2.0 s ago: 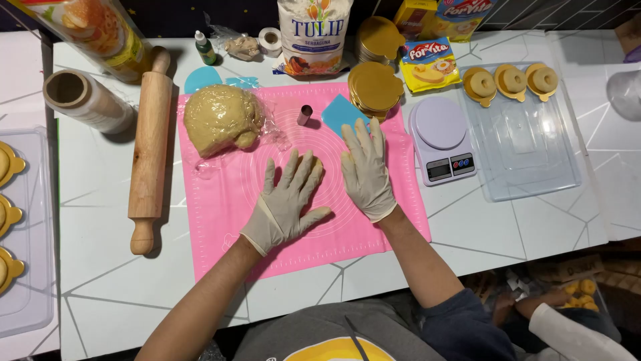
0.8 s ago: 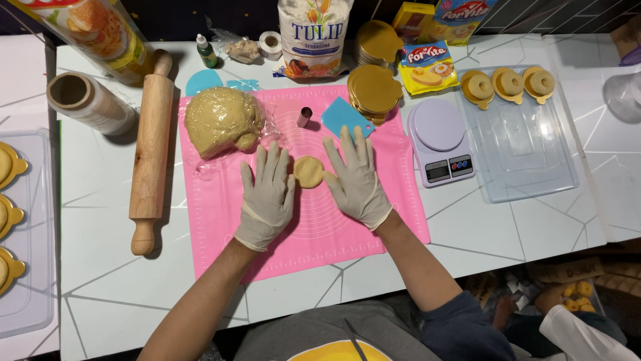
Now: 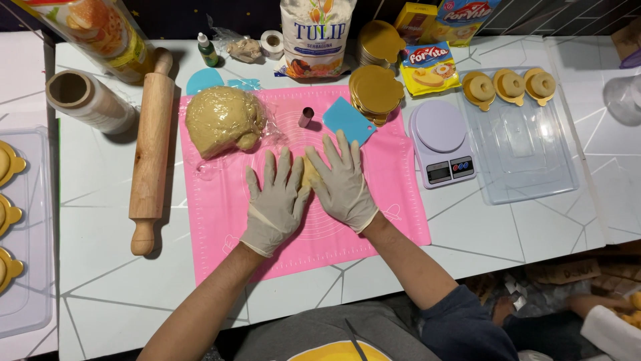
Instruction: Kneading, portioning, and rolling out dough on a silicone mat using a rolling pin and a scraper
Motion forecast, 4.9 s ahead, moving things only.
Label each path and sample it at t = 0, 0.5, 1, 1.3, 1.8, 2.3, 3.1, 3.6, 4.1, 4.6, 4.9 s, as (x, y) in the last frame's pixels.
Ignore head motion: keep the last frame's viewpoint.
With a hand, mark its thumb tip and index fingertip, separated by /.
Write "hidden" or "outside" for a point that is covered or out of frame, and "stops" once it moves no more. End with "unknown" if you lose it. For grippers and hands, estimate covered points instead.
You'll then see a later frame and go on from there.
left hand: (307, 190)/(300, 160) (281, 173)/(276, 148) (280, 174)/(277, 149) (280, 175)/(276, 149) (281, 176)/(277, 149) (298, 193)/(307, 165) (328, 226)/(323, 175) (336, 216)/(325, 170) (336, 208)/(326, 169) (314, 184)/(303, 153) (295, 183)/(285, 156)
right hand: (310, 177)/(307, 147) (300, 186)/(300, 153) (289, 201)/(294, 157) (287, 203)/(289, 164) (290, 204)/(291, 167) (341, 162)/(337, 139) (343, 160)/(337, 143) (343, 160)/(336, 143) (343, 159)/(334, 144) (323, 174)/(328, 140) (307, 188)/(313, 150)

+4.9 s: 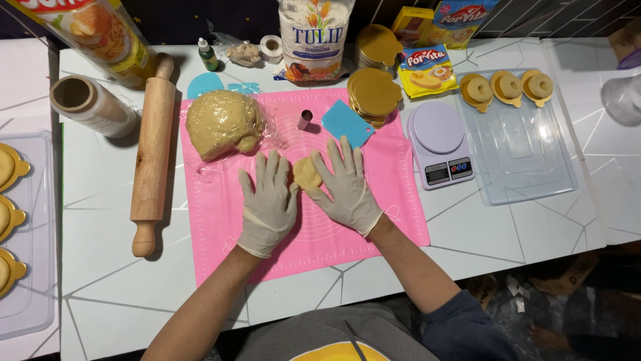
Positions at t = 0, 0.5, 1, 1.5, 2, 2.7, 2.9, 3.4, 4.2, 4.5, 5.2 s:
left hand: (295, 185)/(285, 157) (294, 182)/(288, 155) (285, 185)/(280, 154) (283, 186)/(279, 153) (285, 186)/(283, 154) (322, 213)/(322, 174) (330, 210)/(320, 167) (339, 213)/(325, 166) (312, 198)/(296, 167) (305, 189)/(300, 158) (286, 180)/(276, 152)
right hand: (307, 189)/(313, 152) (301, 187)/(302, 153) (294, 193)/(294, 157) (289, 199)/(289, 165) (304, 187)/(303, 153) (341, 161)/(342, 135) (342, 162)/(341, 137) (339, 162)/(339, 137) (312, 194)/(315, 153) (310, 185)/(308, 152) (304, 189)/(297, 162)

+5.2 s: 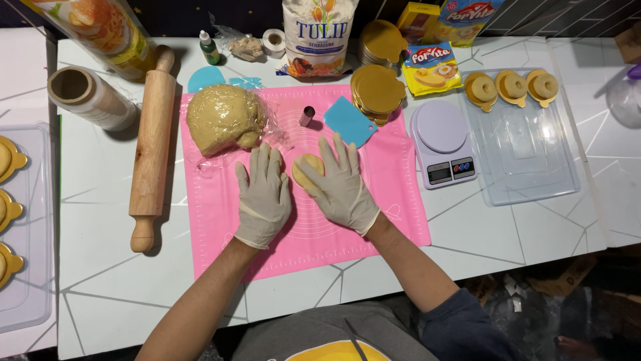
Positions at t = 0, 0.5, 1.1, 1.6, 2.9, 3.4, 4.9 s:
small metal tube cutter: (306, 116) (306, 116) (306, 116) (306, 116) (306, 116) (307, 113) (308, 169)
left hand: (286, 177)/(276, 149) (324, 209)/(316, 169) (337, 214)/(324, 164) (336, 215)/(321, 165) (325, 192)/(318, 158) (269, 166)/(270, 145) (268, 167)/(272, 152)
right hand: (304, 187)/(298, 160) (352, 149)/(358, 123) (352, 149)/(352, 129) (349, 151)/(347, 132) (348, 147)/(345, 127) (299, 117)/(302, 81) (313, 178)/(298, 151)

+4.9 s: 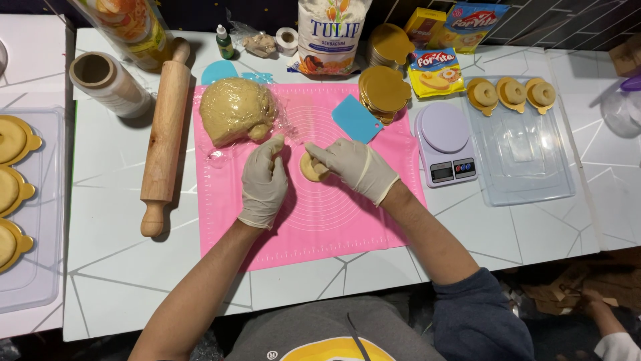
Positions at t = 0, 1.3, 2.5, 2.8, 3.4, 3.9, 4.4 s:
small metal tube cutter: (316, 162) (314, 161) (316, 159) (317, 159) (323, 155) (329, 141) (313, 157)
left hand: (278, 159)/(283, 144) (278, 161)/(283, 146) (278, 160)/(283, 146) (278, 161)/(283, 146) (278, 162)/(284, 146) (292, 156)/(292, 145) (300, 163)/(297, 154)
right hand: (320, 172)/(307, 145) (320, 170)/(313, 164) (323, 169)/(317, 164) (322, 167)/(315, 163) (312, 166)/(324, 160) (333, 141)/(332, 128) (319, 157)/(314, 145)

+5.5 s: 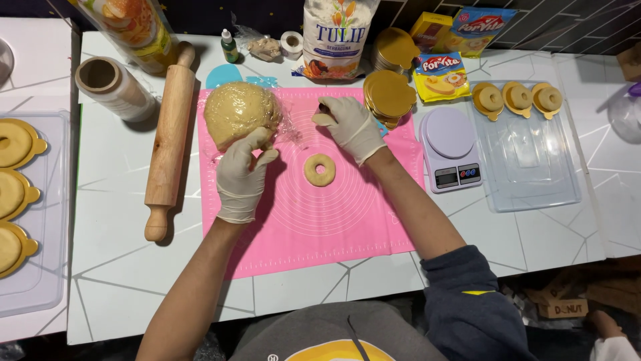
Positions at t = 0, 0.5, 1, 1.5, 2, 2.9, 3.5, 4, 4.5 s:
left hand: (280, 148)/(269, 137) (270, 146)/(260, 153) (254, 145)/(254, 142) (259, 154)/(238, 148) (254, 144)/(235, 145) (254, 150)/(238, 146) (256, 168)/(242, 169) (279, 158)/(268, 148) (281, 162)/(275, 171)
right hand: (312, 119)/(317, 99) (346, 140)/(347, 132) (334, 154)/(336, 145) (334, 157)/(332, 146) (332, 158)/(329, 147) (256, 141)/(265, 144) (338, 151)/(350, 150) (349, 155)/(343, 142) (356, 136)/(371, 111)

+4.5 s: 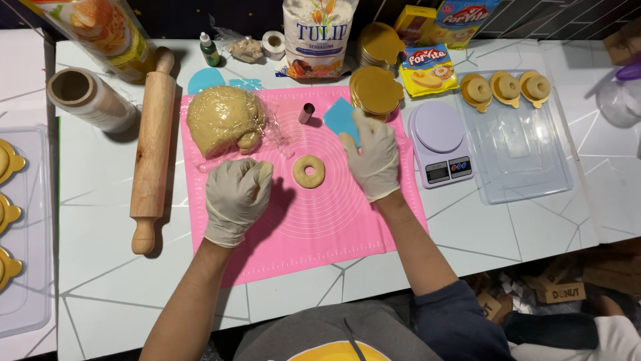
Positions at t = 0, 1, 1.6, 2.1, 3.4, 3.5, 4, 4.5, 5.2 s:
small round piece of doughnut dough: (309, 171) (309, 171) (309, 171) (304, 170) (291, 175) (293, 174) (286, 168) (283, 171) (285, 174)
round gold cake board with tab: (376, 88) (390, 90) (262, 154) (256, 152) (293, 174) (294, 174) (287, 172) (283, 174) (286, 178)
left hand: (266, 167)/(261, 175) (269, 167)/(261, 178) (252, 149)/(251, 138) (241, 149)/(244, 142) (265, 159)/(293, 149) (267, 160)/(291, 152) (265, 163)/(273, 157) (281, 164)/(278, 154) (282, 167)/(276, 161)
right hand: (342, 136)/(356, 110) (395, 84)/(414, 82) (311, 149)/(305, 138) (311, 162)/(302, 145) (289, 168)/(289, 153) (294, 166)/(295, 151) (308, 167)/(296, 142) (301, 173)/(293, 143) (305, 161)/(303, 150)

